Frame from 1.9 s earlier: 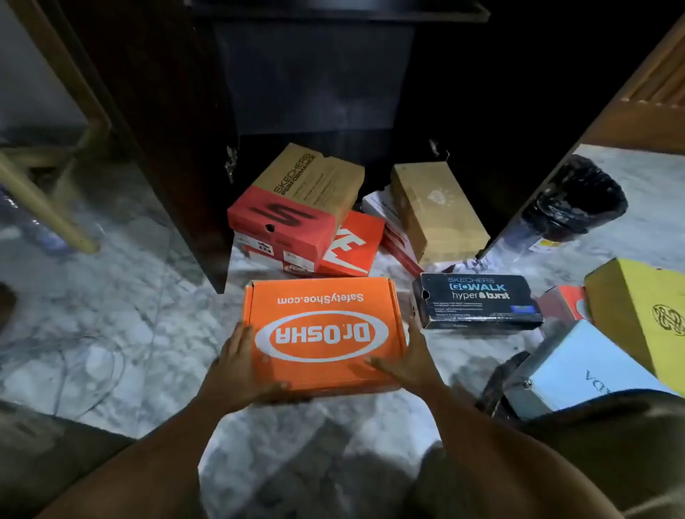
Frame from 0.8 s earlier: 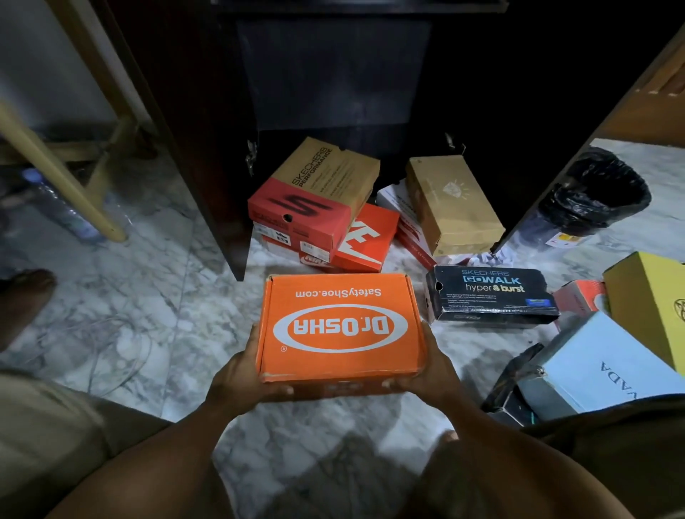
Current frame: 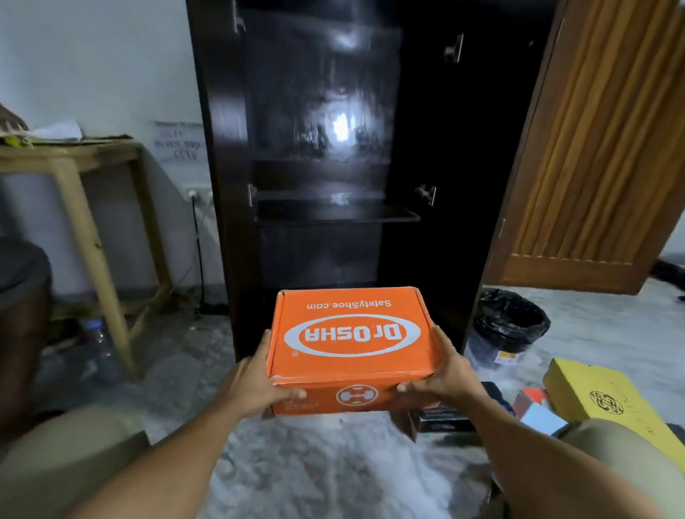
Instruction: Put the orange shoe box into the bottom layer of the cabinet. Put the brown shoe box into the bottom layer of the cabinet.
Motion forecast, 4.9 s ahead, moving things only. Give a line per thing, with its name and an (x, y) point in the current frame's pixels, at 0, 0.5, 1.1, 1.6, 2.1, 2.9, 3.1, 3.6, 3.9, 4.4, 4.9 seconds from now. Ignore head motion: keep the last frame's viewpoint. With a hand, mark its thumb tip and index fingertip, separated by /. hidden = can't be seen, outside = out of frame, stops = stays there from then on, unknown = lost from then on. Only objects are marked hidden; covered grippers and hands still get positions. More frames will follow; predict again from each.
orange Dr. Osha shoe box: (351, 348) (346, 235) (321, 226) (314, 235) (308, 255) stops
brown and red Skechers shoe box: (305, 322) (305, 322) (305, 322) (305, 322) (305, 322) (305, 322) (305, 322) (305, 322) (310, 318) (311, 322) (320, 319)
left hand: (311, 392)/(275, 322) (315, 273)/(280, 227) (298, 253)/(272, 225) (294, 264)/(274, 244) (290, 281)/(278, 270) (274, 280)/(265, 273) (278, 278)/(266, 264) (293, 276)/(282, 266) (310, 308)/(282, 294) (315, 333)/(285, 318) (290, 325)/(275, 322)
right hand: (400, 389)/(427, 324) (385, 274)/(419, 233) (348, 249)/(370, 222) (335, 258)/(351, 236) (332, 278)/(346, 261) (327, 274)/(332, 268) (328, 272)/(332, 269) (334, 268)/(337, 269) (340, 296)/(341, 288) (337, 318)/(353, 287) (338, 329)/(367, 312)

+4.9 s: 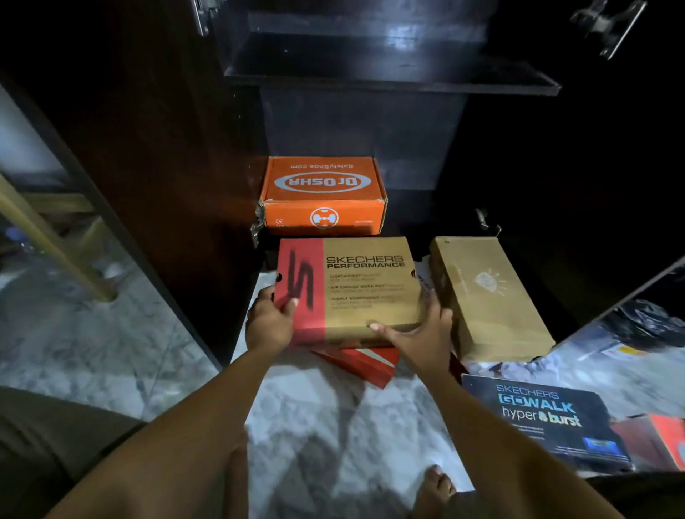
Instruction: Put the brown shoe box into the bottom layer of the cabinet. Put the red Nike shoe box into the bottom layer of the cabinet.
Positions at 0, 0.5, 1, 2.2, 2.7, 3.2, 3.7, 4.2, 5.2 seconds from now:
brown and red Skechers shoe box: (348, 289) (352, 280) (339, 186) (312, 136) (322, 151) stops
red Nike shoe box: (362, 362) (362, 362) (362, 362) (362, 362) (334, 267) (339, 307) (345, 306) (346, 230) (329, 138)
left hand: (297, 300)/(276, 289) (321, 324)/(292, 280) (310, 229)/(278, 193) (315, 205)/(287, 181) (317, 323)/(289, 277) (308, 371)/(267, 321) (314, 361)/(286, 310) (303, 291)/(264, 233) (310, 169)/(284, 130)
right hand: (373, 326)/(426, 292) (383, 324)/(418, 286) (370, 229)/(396, 205) (357, 196)/(380, 164) (370, 327)/(413, 303) (382, 364)/(409, 324) (382, 366)/(414, 322) (390, 290)/(435, 247) (378, 146)/(411, 127)

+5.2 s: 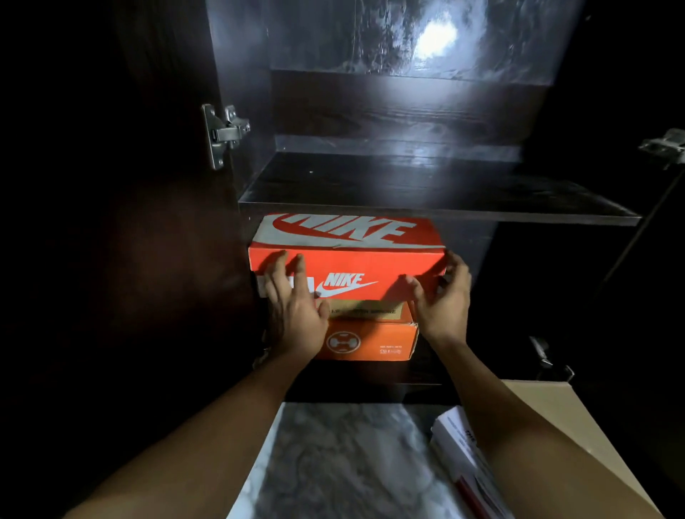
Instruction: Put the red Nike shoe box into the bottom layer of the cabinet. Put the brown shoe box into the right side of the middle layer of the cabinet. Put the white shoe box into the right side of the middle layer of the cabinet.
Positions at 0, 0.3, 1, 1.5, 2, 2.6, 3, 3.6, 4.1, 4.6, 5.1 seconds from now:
red Nike shoe box: (348, 257) (343, 241) (328, 249) (321, 246) stops
brown shoe box with diamond logo: (573, 423) (573, 423) (573, 423) (535, 457) (538, 472) (568, 411) (608, 261) (540, 197) (545, 164) (545, 159) (571, 189)
left hand: (327, 299)/(299, 257) (328, 276)/(297, 232) (363, 298)/(330, 229) (507, 467)/(473, 342) (507, 456)/(498, 361) (552, 443)/(492, 310) (551, 259)/(507, 149) (479, 166)/(449, 139) (574, 146)/(508, 142) (546, 146)/(508, 142) (541, 262)/(531, 245)
right hand: (408, 276)/(446, 256) (395, 266)/(434, 227) (461, 302)/(506, 261) outside outside outside outside (627, 197)/outside (602, 173)/(634, 163) (593, 190)/(614, 160) (645, 306)/(670, 281)

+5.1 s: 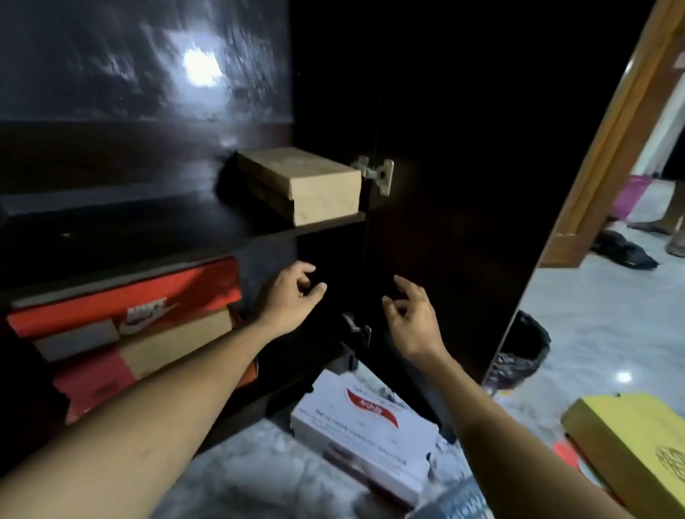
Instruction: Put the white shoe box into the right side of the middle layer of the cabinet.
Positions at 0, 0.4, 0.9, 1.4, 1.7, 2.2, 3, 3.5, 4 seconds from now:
white and red Skechers Arch Fit shoe box: (366, 433) (377, 440) (378, 456) (376, 437) (386, 388) (393, 214) (340, 153) (319, 147) (318, 162)
left hand: (323, 288)/(314, 276) (339, 442)/(310, 403) (336, 481)/(319, 424) (337, 458)/(305, 393) (335, 406)/(308, 332) (314, 209)/(267, 156) (354, 171)/(321, 155) (325, 164)/(293, 145) (325, 176)/(298, 160)
right hand: (385, 300)/(395, 278) (410, 480)/(442, 454) (399, 511)/(448, 472) (401, 496)/(434, 450) (415, 443)/(454, 384) (423, 281)/(501, 230) (363, 202)/(380, 172) (348, 197)/(357, 161) (358, 209)/(356, 171)

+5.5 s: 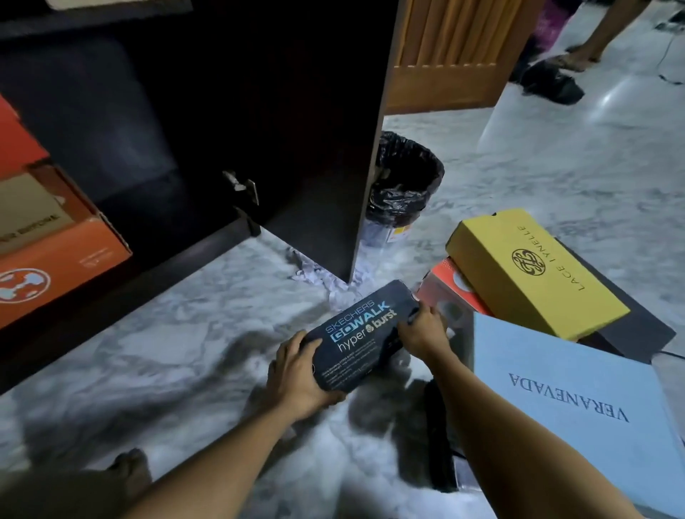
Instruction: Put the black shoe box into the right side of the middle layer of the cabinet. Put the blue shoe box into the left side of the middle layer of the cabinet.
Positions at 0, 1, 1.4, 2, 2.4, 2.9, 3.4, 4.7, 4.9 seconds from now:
black Skechers GoWalk shoe box: (361, 336) (284, 347) (214, 285) hidden hidden hidden hidden hidden hidden
left hand: (350, 396)/(322, 337) (254, 389)/(230, 341) (215, 298)/(178, 245) outside outside outside outside (304, 31)/(266, 18) (456, 224)/(420, 189)
right hand: (398, 322)/(417, 306) (320, 383)/(342, 341) (301, 311)/(347, 247) outside outside outside outside (444, 111)/(454, 81) (578, 293)/(584, 262)

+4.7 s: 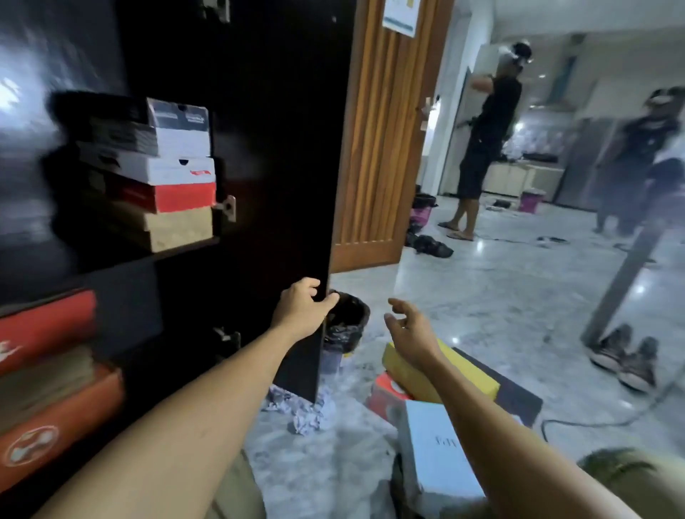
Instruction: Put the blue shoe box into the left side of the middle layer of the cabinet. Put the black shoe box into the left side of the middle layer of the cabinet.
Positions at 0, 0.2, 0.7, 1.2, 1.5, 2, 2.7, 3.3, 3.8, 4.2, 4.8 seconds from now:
light blue Veranevada shoe box: (441, 455) (441, 455) (513, 504) (517, 511) (500, 503) (353, 388) (93, 300) (26, 272) (2, 255) outside outside
left hand: (337, 295)/(319, 286) (402, 361)/(384, 346) (485, 493)/(452, 456) outside/(462, 481) outside/(440, 469) (326, 436)/(286, 363) (56, 347)/outside outside outside outside (44, 276)/outside
right hand: (387, 316)/(390, 304) (464, 392)/(467, 378) outside outside outside/(567, 514) (387, 429)/(426, 393) (146, 303)/(188, 269) (111, 267)/(137, 246) (83, 270)/(104, 239) (68, 271)/(82, 233) (107, 276)/(134, 246)

